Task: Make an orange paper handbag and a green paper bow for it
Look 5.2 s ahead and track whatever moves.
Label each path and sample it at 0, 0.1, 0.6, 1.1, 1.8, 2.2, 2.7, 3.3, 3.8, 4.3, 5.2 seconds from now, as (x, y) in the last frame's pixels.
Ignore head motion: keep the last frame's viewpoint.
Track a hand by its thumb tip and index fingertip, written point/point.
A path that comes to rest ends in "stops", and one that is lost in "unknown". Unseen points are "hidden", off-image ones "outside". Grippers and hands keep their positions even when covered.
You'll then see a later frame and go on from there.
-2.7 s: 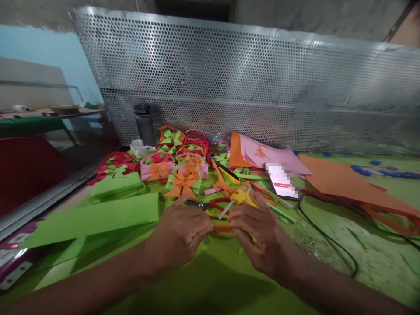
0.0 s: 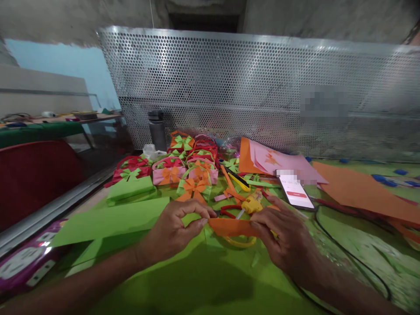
folded orange paper bag: (231, 227) (231, 229) (236, 244) (225, 234) (228, 241) (224, 235) (221, 235) (223, 245) (232, 236) (213, 213) (203, 202)
yellow hot glue gun: (253, 207) (253, 207) (253, 207) (253, 207) (253, 207) (253, 207) (253, 207) (253, 207) (253, 207) (253, 207) (262, 184)
left hand: (206, 219)/(210, 221) (208, 220)/(212, 220) (228, 233)/(235, 240) (215, 228)/(221, 213) (213, 232)/(217, 240) (212, 226)/(213, 236) (214, 219)/(208, 234) (223, 229)/(220, 241) (219, 246)/(226, 214) (208, 208)/(210, 205) (198, 196)/(198, 189)
right hand: (254, 221)/(251, 229) (253, 223)/(250, 231) (249, 237)/(243, 249) (250, 231)/(246, 241) (250, 236)/(247, 246) (247, 233)/(241, 227) (251, 233)/(237, 211) (249, 236)/(237, 217) (248, 212)/(246, 218) (264, 188)/(259, 185) (267, 194)/(264, 185)

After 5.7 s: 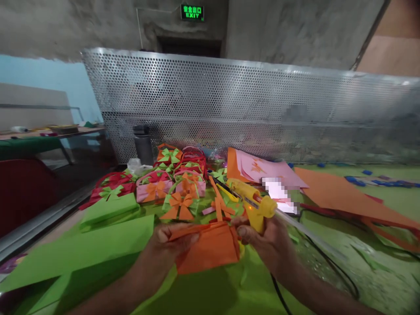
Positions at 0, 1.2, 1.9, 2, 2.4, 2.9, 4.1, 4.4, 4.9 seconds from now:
folded orange paper bag: (207, 247) (188, 231) (182, 232) stops
yellow hot glue gun: (255, 203) (240, 246) (231, 255) stops
left hand: (203, 235)/(207, 231) (182, 216)/(183, 222) (177, 216)/(179, 217) stops
right hand: (238, 227)/(239, 226) (241, 251)/(232, 232) (250, 265)/(234, 259) (252, 265)/(233, 256) (254, 263)/(236, 257) (257, 263)/(241, 261) (256, 264)/(245, 268) stops

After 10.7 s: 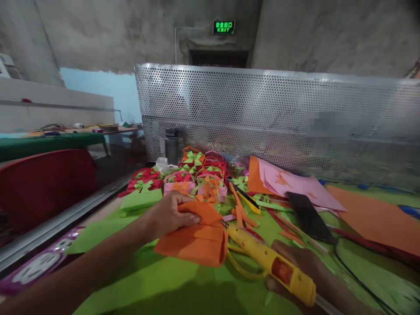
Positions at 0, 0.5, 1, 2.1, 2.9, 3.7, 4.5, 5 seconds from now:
folded orange paper bag: (196, 236) (199, 237) hidden (227, 255) hidden (218, 253) (223, 289) (225, 280)
yellow hot glue gun: (268, 259) (266, 261) (277, 216) hidden (291, 253) (291, 253) hidden hidden
long orange paper strip: (237, 199) (237, 199) (237, 199) (237, 199) (237, 199) (244, 175) (260, 205) (281, 198)
right hand: (268, 271)/(276, 275) (264, 267)/(271, 274) (283, 231)/(282, 216) (247, 241)/(241, 225) (249, 206)/(245, 201) (238, 179)/(237, 179) (250, 256)/(230, 214) (245, 231)/(246, 231)

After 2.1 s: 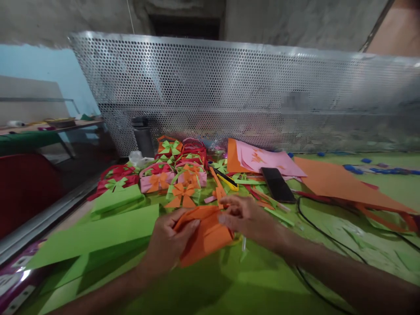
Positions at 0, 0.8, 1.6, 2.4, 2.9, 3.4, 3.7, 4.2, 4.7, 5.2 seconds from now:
folded orange paper bag: (205, 234) hidden (197, 234) (200, 263) (202, 255) (201, 253) (200, 253) (200, 254) (200, 254) (194, 262)
long orange paper strip: (217, 182) (217, 182) (220, 159) (229, 186) (246, 176) (256, 178) (256, 177) (263, 178) (275, 184) (275, 187)
right hand: (221, 219)/(218, 206) (225, 187)/(222, 183) (215, 164)/(215, 164) (220, 231)/(204, 198) (217, 211)/(218, 211) (215, 216)/(216, 212) (213, 216)/(213, 213) (216, 218)/(215, 221) (216, 223)/(218, 221) (214, 229)/(216, 228)

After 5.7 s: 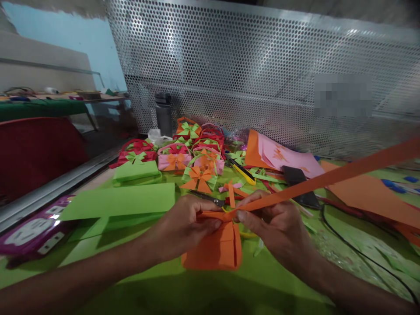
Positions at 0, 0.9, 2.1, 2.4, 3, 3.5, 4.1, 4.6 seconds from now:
folded orange paper bag: (213, 242) (215, 241) (220, 242) (221, 243) (220, 243) (220, 243) (221, 240) (229, 239)
long orange paper strip: (318, 182) (316, 185) (316, 191) (318, 191) (321, 202) (322, 205) (325, 199) (331, 237)
right hand: (238, 214)/(239, 219) (243, 207)/(242, 209) (240, 212)/(241, 215) (240, 212)/(241, 219) (241, 213)/(241, 222) (241, 215)/(241, 221) (241, 215)/(239, 214) (238, 220)/(235, 222)

